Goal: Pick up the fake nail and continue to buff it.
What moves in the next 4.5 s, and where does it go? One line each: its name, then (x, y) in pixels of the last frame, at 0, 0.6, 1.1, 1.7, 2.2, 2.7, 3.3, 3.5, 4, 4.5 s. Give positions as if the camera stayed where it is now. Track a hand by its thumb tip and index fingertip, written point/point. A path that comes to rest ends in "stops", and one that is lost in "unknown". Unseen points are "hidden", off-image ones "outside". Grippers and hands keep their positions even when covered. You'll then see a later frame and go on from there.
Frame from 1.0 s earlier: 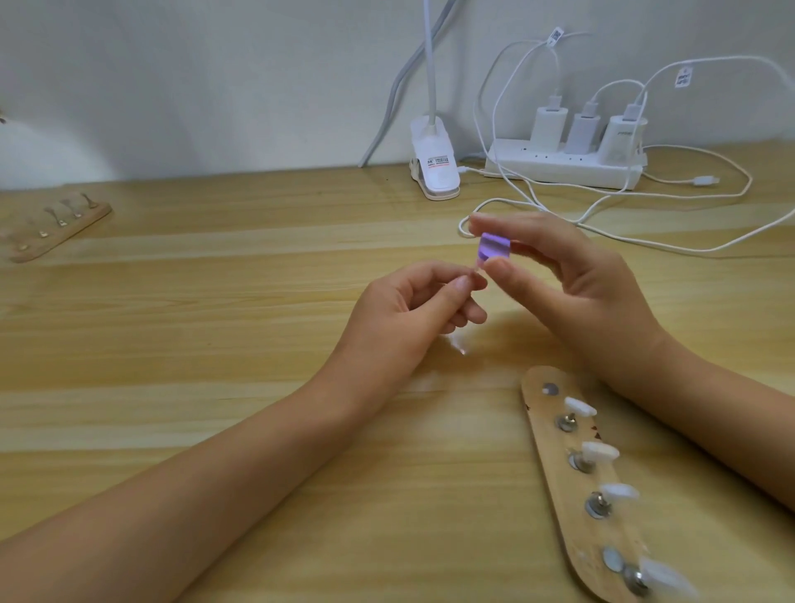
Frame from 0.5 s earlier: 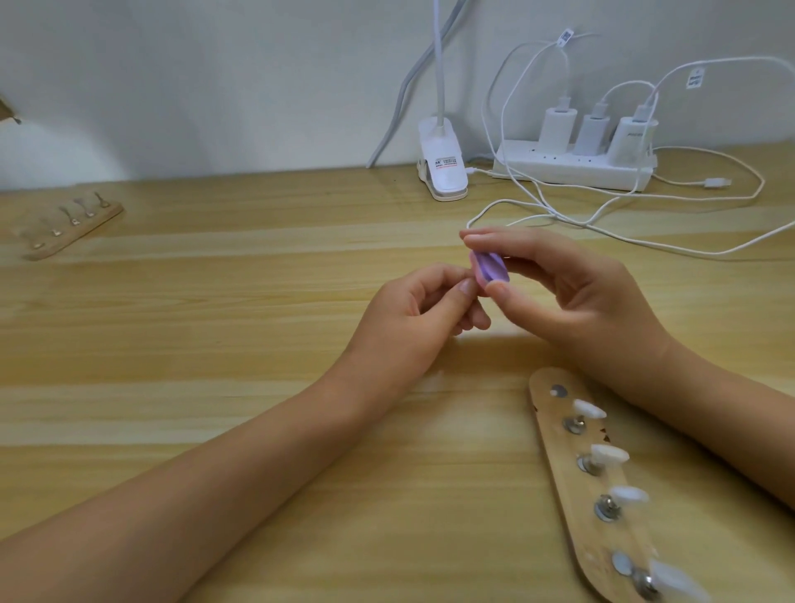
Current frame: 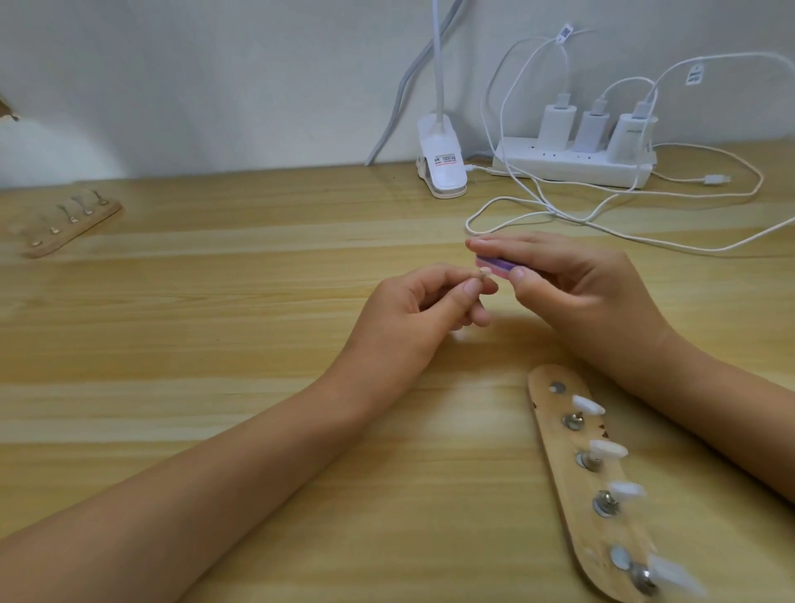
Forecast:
pink and purple nail buffer: (498, 266) (519, 230) (490, 256) (492, 263) (491, 263) (500, 273) (495, 266) (501, 253) stops
left hand: (475, 283)/(497, 288) (478, 283)/(494, 281) (481, 282)/(486, 282) (480, 283)/(479, 285) (479, 286)/(478, 291) (486, 292)/(483, 298) (484, 286)/(481, 291) (486, 288)/(480, 292) (483, 290)/(477, 296) (479, 286)/(476, 289)
right hand: (508, 275)/(477, 242) (521, 232)/(532, 176) (499, 267)/(484, 230) (492, 279)/(472, 247) (489, 278)/(476, 249) (496, 285)/(492, 250) (497, 269)/(488, 234) (515, 253)/(498, 218) (508, 261)/(491, 225) (506, 262)/(489, 222)

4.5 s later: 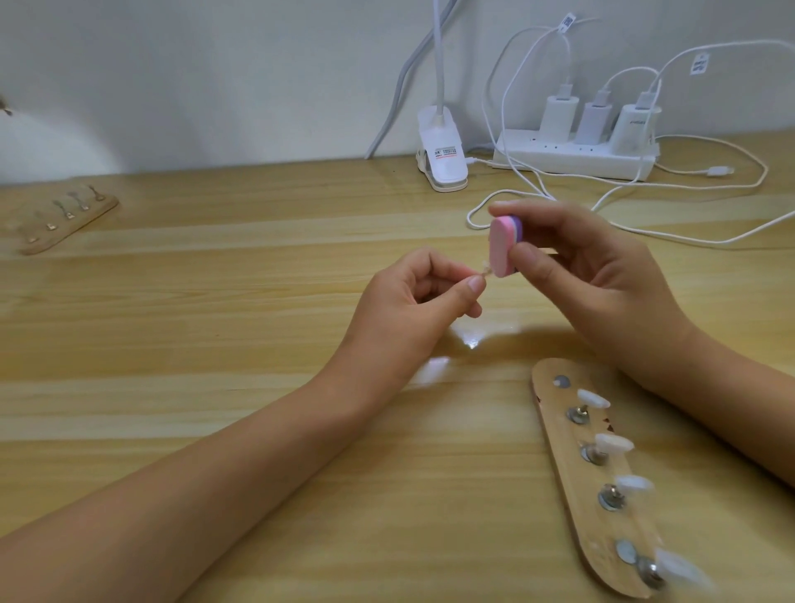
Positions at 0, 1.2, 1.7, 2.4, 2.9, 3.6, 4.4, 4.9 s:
pink and purple nail buffer: (504, 244) (518, 238) (499, 269) (500, 258) (499, 249) (502, 256) (523, 253) (510, 249)
fake nail on metal holder: (487, 271) (489, 266) (490, 272) (487, 268) (482, 264) (484, 265) (492, 261) (565, 347)
left hand: (482, 279)/(479, 282) (484, 279)/(484, 280) (488, 282)/(482, 288) (482, 276)/(493, 274) (480, 274)/(479, 279) (480, 276)/(488, 276) (487, 282)/(494, 271) (567, 363)/(577, 356)
right hand: (509, 254)/(492, 214) (516, 247)/(506, 214) (500, 276)/(497, 247) (504, 269)/(478, 232) (504, 259)/(484, 227) (509, 268)/(478, 244) (505, 261)/(485, 241) (508, 251)/(490, 238)

